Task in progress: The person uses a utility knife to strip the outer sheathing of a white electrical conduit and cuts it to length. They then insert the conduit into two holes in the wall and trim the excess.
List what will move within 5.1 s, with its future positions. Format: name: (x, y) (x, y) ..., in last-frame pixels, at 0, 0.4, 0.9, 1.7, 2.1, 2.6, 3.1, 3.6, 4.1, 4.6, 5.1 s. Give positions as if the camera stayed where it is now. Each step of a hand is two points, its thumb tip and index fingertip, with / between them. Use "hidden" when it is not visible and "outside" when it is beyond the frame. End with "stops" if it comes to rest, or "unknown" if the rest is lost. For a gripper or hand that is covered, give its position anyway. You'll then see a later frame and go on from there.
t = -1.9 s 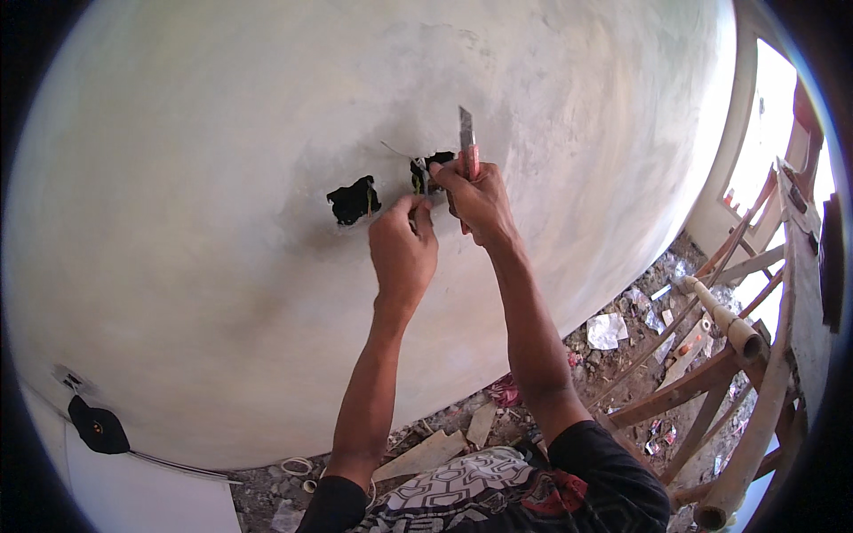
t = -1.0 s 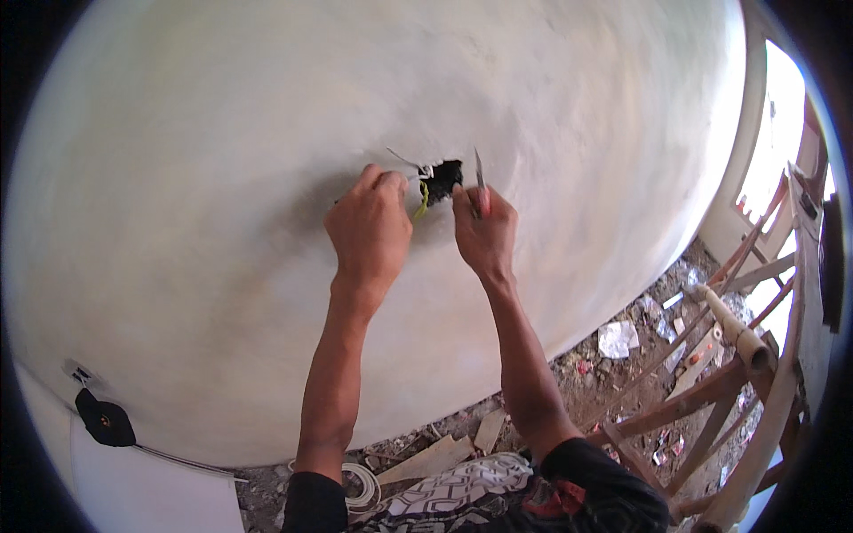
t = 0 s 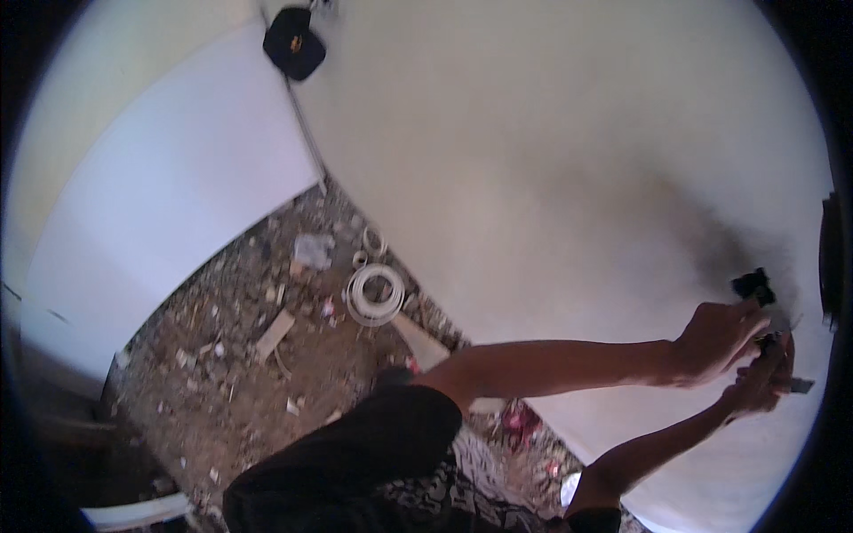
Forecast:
red utility knife: (781, 385) (651, 403) (402, 265) (357, 113) (328, 87) (277, 50) (293, 4) (284, 48) (311, 32) (327, 47) (310, 54)
black smiley cap: (293, 44) (293, 44) (293, 44) (293, 44) (300, 42) outside outside stops
white sheathed electrical cable: (315, 4) (315, 4) (315, 4) (315, 4) (315, 4) (315, 4) (315, 4) (315, 4) (325, 11) (334, 21) (331, 26)
thin yellow-green and black wires: (778, 336) (754, 364) (754, 364) hidden hidden hidden hidden hidden hidden hidden hidden
left hand: (746, 359)/(751, 338) (439, 402)/(439, 389) (311, 325)/(313, 328) (266, 211)/(271, 215) (289, 51)/(299, 52) outside outside outside (327, 19)/(335, 30) (330, 28)/(343, 32) (325, 30)/(336, 39)
right hand: (783, 349)/(784, 346) (642, 385)/(652, 380) (385, 272)/(389, 274) (340, 99)/(359, 100) (320, 78)/(329, 79) (280, 36)/(292, 39) outside (292, 29)/(301, 36) (315, 17)/(320, 25) (319, 43)/(328, 45) (311, 43)/(320, 46)

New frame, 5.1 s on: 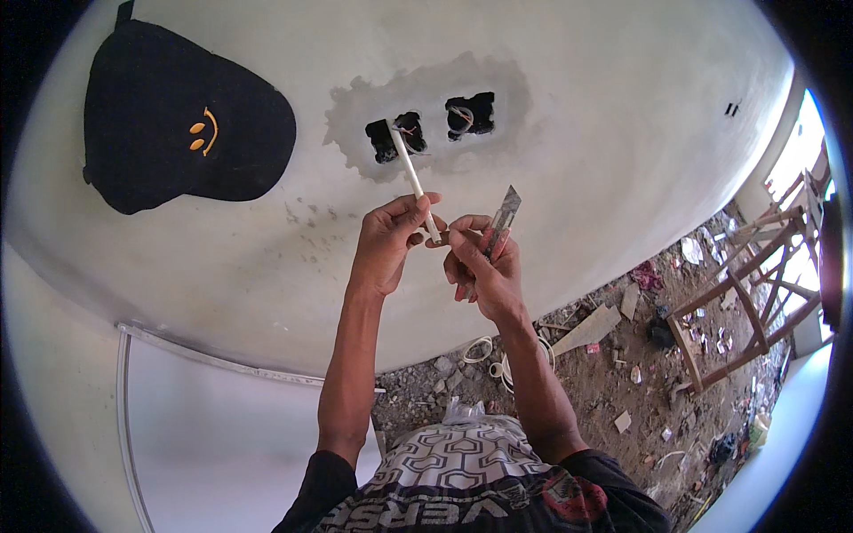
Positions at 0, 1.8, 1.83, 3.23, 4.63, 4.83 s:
red utility knife: (492, 241) (413, 146) (413, 148) (411, 139) stops
white sheathed electrical cable: (417, 188) (415, 163) (414, 165) (418, 149) (411, 153) (422, 151)
left hand: (425, 201)/(436, 203) (431, 199)/(441, 182) (428, 200)/(439, 183) (428, 211)/(440, 195) (425, 207)/(435, 216) (432, 217)/(440, 183)
right hand: (455, 233)/(455, 226) (421, 187)/(421, 157) (419, 187)/(421, 159) (407, 157)/(417, 149) (403, 158)/(408, 142) (407, 161)/(416, 150)

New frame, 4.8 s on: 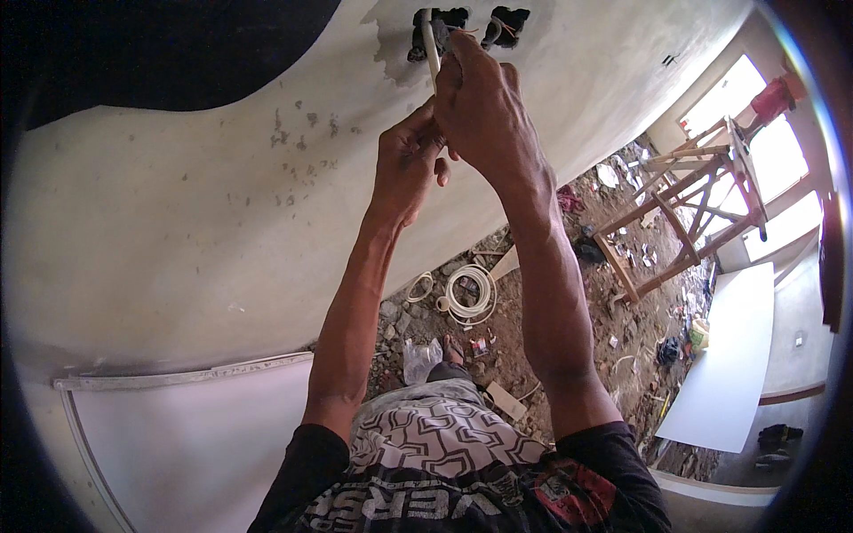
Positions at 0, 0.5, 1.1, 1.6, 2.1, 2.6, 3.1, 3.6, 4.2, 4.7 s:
red utility knife: (444, 39) (446, 40) (449, 51) (450, 58) (449, 74) (446, 85) (445, 98) (444, 105) (447, 114) (446, 117)
white sheathed electrical cable: (433, 60) (436, 60) (438, 61) (437, 61) (437, 72) (436, 78) (434, 84) (434, 91) (437, 101) (435, 90)
left hand: (446, 131)/(451, 95) (453, 134)/(460, 100) (417, 125)/(414, 106) (400, 67)/(410, 48) (394, 63)/(428, 38) (380, 71)/(433, 52) (396, 76)/(428, 53) (427, 78)/(426, 49) (424, 79)/(430, 53) (422, 91)/(430, 49)
right hand: (445, 62)/(444, 54) (448, 75)/(450, 53) (457, 84)/(457, 67) (454, 93)/(457, 72) (452, 125)/(463, 80) (450, 132)/(459, 103) (450, 142)/(458, 112) (447, 149)/(457, 112) (449, 154)/(457, 123) (450, 159)/(456, 130)

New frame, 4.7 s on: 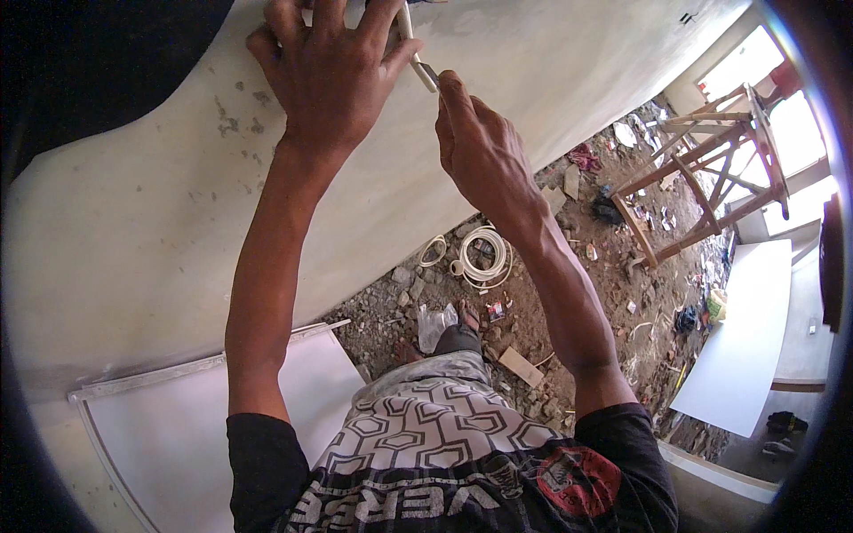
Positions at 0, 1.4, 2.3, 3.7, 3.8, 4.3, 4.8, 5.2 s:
red utility knife: (432, 75) (435, 114) (422, 85) (425, 85) stops
left hand: (397, 47)/outside (358, 56)/outside (378, 72)/(382, 3) (359, 63)/outside (360, 65)/outside (370, 58)/outside (361, 63)/outside (363, 64)/outside
right hand: (440, 121)/(444, 88) (449, 149)/(447, 112) (430, 114)/(431, 87) (436, 110)/(436, 96) (436, 110)/(435, 96) (437, 114)/(436, 100) stops

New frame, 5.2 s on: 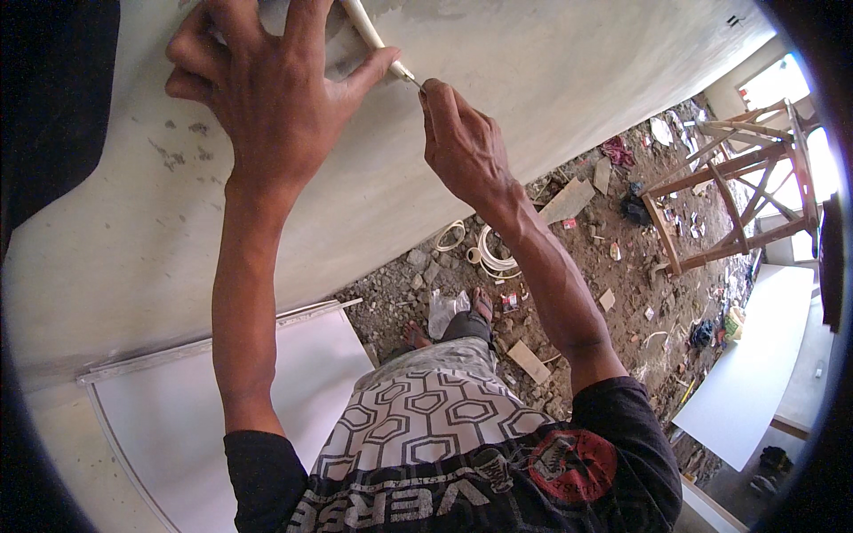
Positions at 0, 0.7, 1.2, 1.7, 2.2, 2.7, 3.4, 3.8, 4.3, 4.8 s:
red utility knife: (420, 87) (421, 90) (418, 88) (415, 99) (459, 118) (460, 90) (442, 71) (431, 76) (444, 81) (422, 82)
white sheathed electrical cable: (371, 35) (368, 33) (366, 33) (354, 24) (346, 32) (342, 31) (357, 29) (361, 25) (357, 32) (344, 32)
left hand: (335, 63)/outside (326, 66)/outside (382, 57)/outside (367, 60)/(341, 24) (396, 89)/(387, 78) (405, 88)/(397, 84) (418, 106)/(408, 95) (417, 106)/(406, 99) (405, 108)/(396, 110) (397, 106)/(392, 111)
right hand: (429, 116)/(429, 103) (426, 108)/(427, 101) (421, 107)/(425, 98) (407, 121)/(409, 116) (439, 112)/(439, 119) (430, 85)/(429, 90) (419, 94)/(442, 86) (419, 103)/(430, 90) (412, 104)/(422, 111) (406, 110)/(415, 107)

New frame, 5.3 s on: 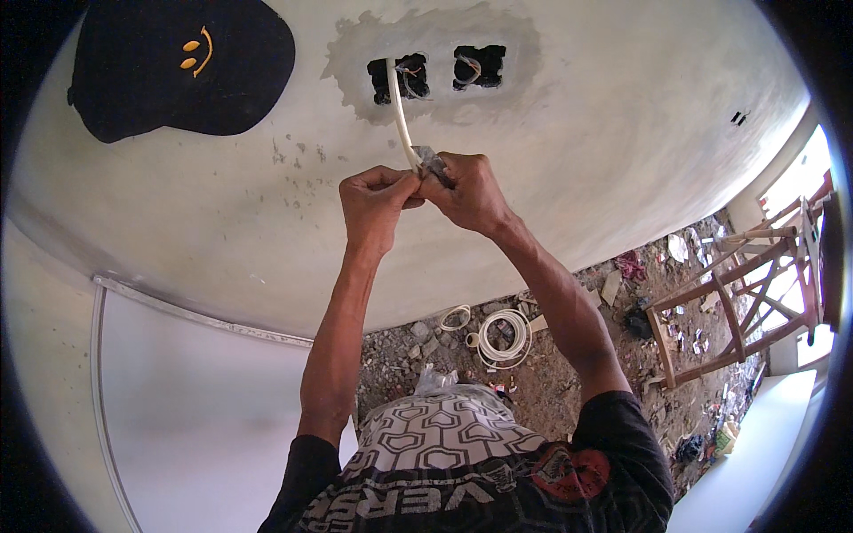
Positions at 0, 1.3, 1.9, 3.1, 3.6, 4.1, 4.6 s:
red utility knife: (437, 169) (455, 175) (451, 177) (460, 178) (454, 161) (443, 180) (425, 177)
left hand: (414, 175)/(414, 180) (412, 170)/(418, 171) (409, 173)/(414, 177) (415, 168)/(418, 176) (416, 148)/(407, 128) (320, 48)/(340, 72) (354, 2)/(360, 19)
right hand: (419, 181)/(436, 184) (433, 175)/(432, 194) (427, 172)/(431, 198) (442, 164)/(423, 175) (424, 150)/(414, 161) (419, 185)/(423, 188) (413, 178)/(415, 178)

